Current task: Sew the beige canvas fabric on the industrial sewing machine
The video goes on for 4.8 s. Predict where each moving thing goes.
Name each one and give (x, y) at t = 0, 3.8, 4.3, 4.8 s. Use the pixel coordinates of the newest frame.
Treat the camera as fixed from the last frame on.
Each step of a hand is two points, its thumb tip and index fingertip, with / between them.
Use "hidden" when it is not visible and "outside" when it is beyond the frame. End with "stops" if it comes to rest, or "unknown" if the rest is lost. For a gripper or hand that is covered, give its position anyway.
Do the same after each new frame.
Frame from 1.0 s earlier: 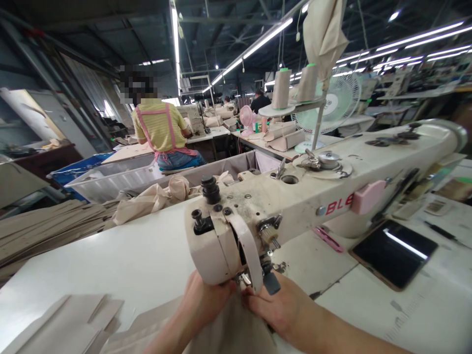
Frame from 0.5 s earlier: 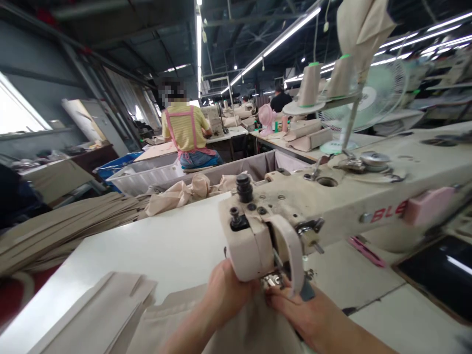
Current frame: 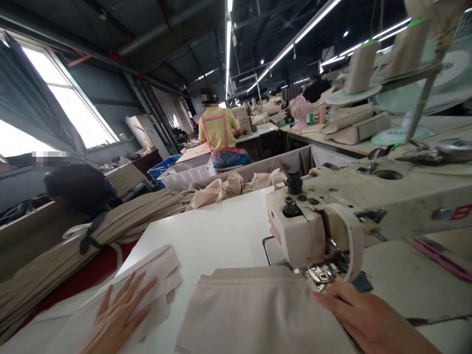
beige canvas fabric panel: (254, 315) (244, 283) (249, 308) (295, 312)
right hand: (335, 311)/(311, 298) (339, 315)/(314, 300) (362, 345)/(327, 300) (328, 327)/(317, 320)

